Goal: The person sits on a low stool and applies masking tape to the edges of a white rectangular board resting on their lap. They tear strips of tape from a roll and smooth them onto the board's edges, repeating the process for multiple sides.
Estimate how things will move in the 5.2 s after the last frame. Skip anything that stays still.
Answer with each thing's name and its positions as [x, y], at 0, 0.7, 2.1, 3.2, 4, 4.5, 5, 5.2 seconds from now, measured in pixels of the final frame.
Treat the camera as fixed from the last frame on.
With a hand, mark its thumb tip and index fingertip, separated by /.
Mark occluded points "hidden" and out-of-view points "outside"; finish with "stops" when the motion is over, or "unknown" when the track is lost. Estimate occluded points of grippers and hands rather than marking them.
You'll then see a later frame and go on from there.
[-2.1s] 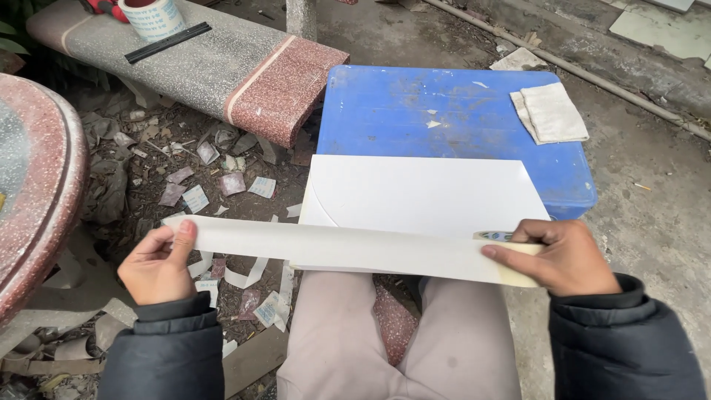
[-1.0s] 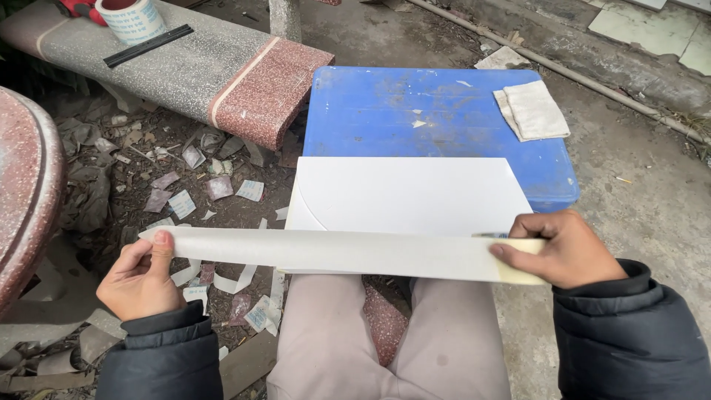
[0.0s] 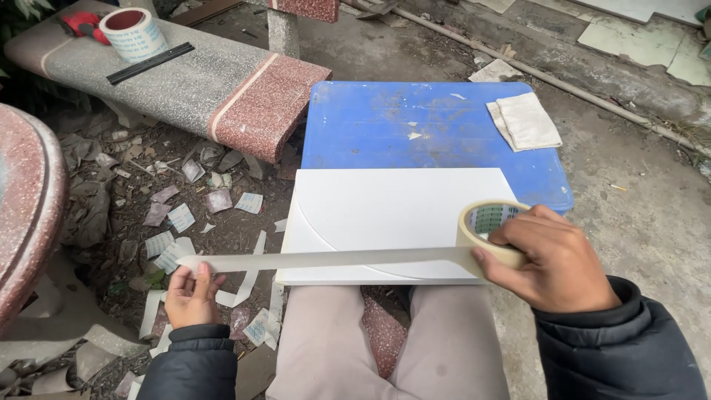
cream masking tape roll: [493, 234] [515, 218] [504, 245] [496, 227] [530, 191] [542, 178] stops
long strip of masking tape: [328, 259] [358, 235] [349, 270] [407, 214] [511, 205] [565, 243] [413, 274] [403, 276]
left hand: [202, 266]/[198, 265] [312, 237]/[284, 209] [480, 234]/[481, 246] [428, 202]/[437, 207] [500, 223]/[577, 163] [522, 275]/[620, 180] [296, 289]/[283, 286] [286, 289]/[278, 278]
right hand: [477, 254]/[498, 252] [484, 232]/[514, 242] [503, 235]/[516, 256] [517, 224]/[518, 221] [561, 217]/[576, 119] [646, 220]/[681, 206] [566, 253]/[574, 247] [534, 263]/[547, 260]

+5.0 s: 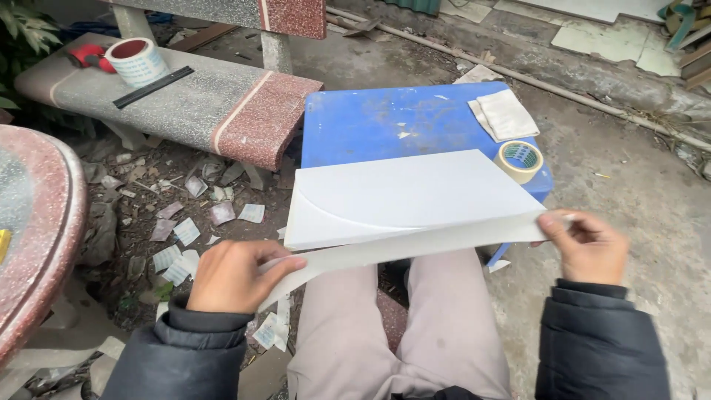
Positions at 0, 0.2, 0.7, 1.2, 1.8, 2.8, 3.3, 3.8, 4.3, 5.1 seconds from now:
long strip of masking tape: [405, 246] [398, 254] [401, 247] [397, 246] [400, 245] [395, 246] [396, 246] [396, 245] [396, 246] [374, 246]
left hand: [301, 263]/[290, 263] [292, 272]/[284, 264] [287, 253]/[282, 254] [281, 252]/[274, 250] [282, 252]/[276, 249] [281, 251]/[276, 250] [283, 250]/[276, 250] [282, 250]/[276, 250] [282, 251]/[276, 251] [442, 228]/[447, 218]
right hand: [540, 219]/[547, 214] [515, 235]/[527, 231] [515, 231]/[524, 231] [518, 228]/[527, 229] [522, 227]/[532, 230] [514, 222]/[523, 227] [516, 222]/[523, 227] [516, 222]/[523, 227] [516, 221]/[522, 227] [522, 222]/[529, 227]

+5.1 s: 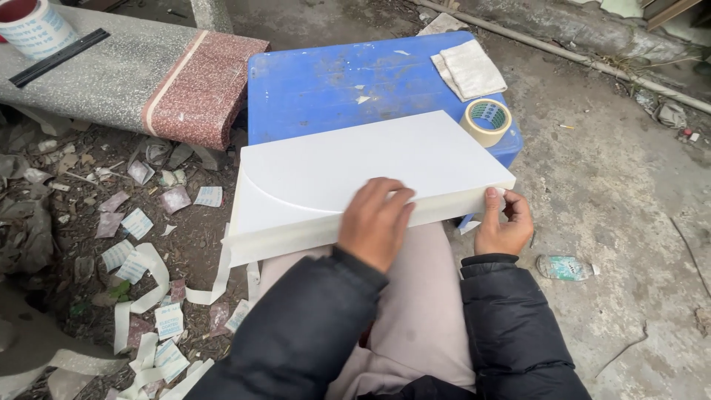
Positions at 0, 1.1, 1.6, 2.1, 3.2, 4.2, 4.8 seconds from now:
long strip of masking tape: [336, 229] [366, 244] [358, 228] [360, 226] [348, 232] stops
left hand: [406, 207]/[411, 196] [252, 278]/[245, 272] [234, 245]/[228, 249] [237, 245]/[224, 243] [421, 209]/[421, 206] stops
right hand: [492, 189]/[498, 193] [499, 197]/[502, 203] [481, 198]/[486, 202] [484, 195]/[490, 199] [472, 197]/[484, 198] [485, 195]/[487, 199] [486, 195]/[485, 201]

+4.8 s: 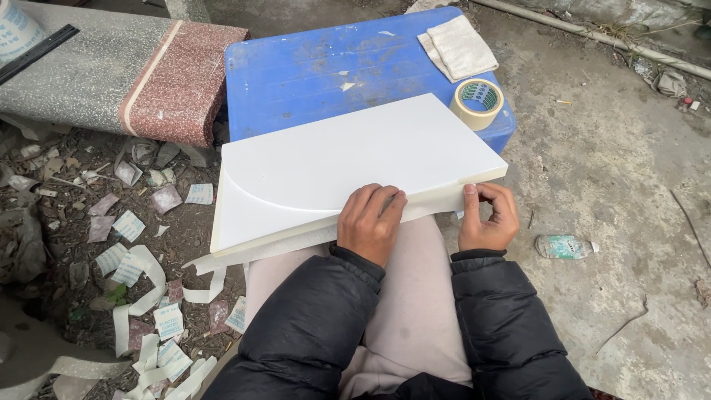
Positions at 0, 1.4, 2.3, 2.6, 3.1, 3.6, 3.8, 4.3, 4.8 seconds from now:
long strip of masking tape: [331, 231] [331, 231] [328, 231] [309, 237] [302, 239] [371, 217] [372, 216] [351, 234] [358, 235]
left hand: [400, 202]/[403, 198] [399, 201]/[401, 199] [398, 200]/[397, 197] [380, 205]/[379, 202] [375, 209]/[372, 204] [365, 210]/[362, 204] [364, 210]/[362, 206] [307, 239]/[291, 233] [237, 280]/[234, 264]
right hand: [473, 182]/[472, 188] [476, 188]/[476, 191] [477, 185]/[476, 188] [479, 188]/[477, 191] [484, 194]/[482, 197] [476, 187]/[478, 190] [474, 184]/[475, 186] [501, 198]/[498, 203] [516, 179]/[518, 184]

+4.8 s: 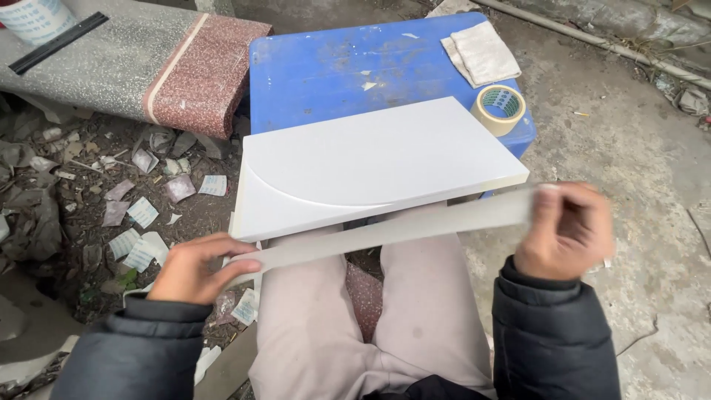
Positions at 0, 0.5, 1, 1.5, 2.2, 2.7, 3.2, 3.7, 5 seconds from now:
long strip of masking tape: [383, 232] [358, 227] [361, 225] [361, 224] [361, 223] [361, 223] [362, 222] [362, 222] [355, 239]
left hand: [259, 270]/[257, 254] [227, 247]/[218, 249] [230, 247]/[228, 249] [229, 245]/[229, 246] [229, 245]/[227, 245] [229, 244]/[226, 244] [229, 244]/[225, 243] [230, 244]/[226, 244] [231, 283]/[233, 289]
right hand: [549, 185]/[549, 191] [490, 187]/[493, 191] [493, 183]/[495, 188] [491, 182]/[494, 187] [490, 182]/[495, 187] [489, 181]/[495, 187] [489, 180]/[498, 189] [493, 179]/[515, 180] [476, 183]/[480, 174]

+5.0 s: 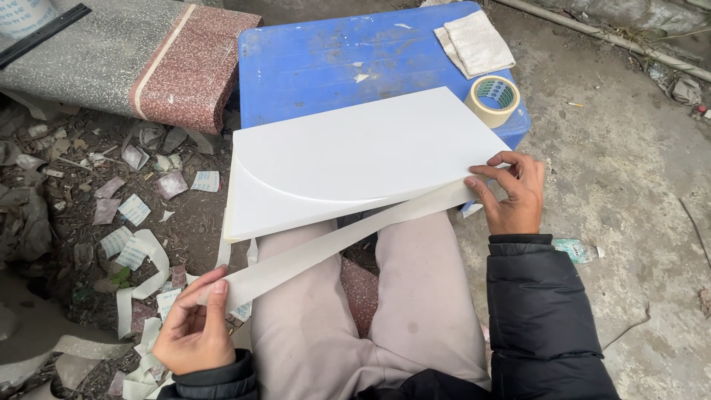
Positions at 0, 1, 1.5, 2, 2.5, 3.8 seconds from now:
long strip of masking tape: [347, 236] [355, 254] [355, 254] [348, 232] [345, 231] [362, 220]
left hand: [220, 284]/[222, 290] [231, 325]/[233, 328] [229, 332]/[228, 334] [211, 283]/[210, 285] [210, 276]/[208, 278] [227, 245]/[221, 240]
right hand: [468, 177]/[473, 167] [477, 173]/[479, 166] [477, 174]/[481, 168] [506, 174]/[507, 174] [476, 185]/[492, 183] [494, 180]/[501, 183]

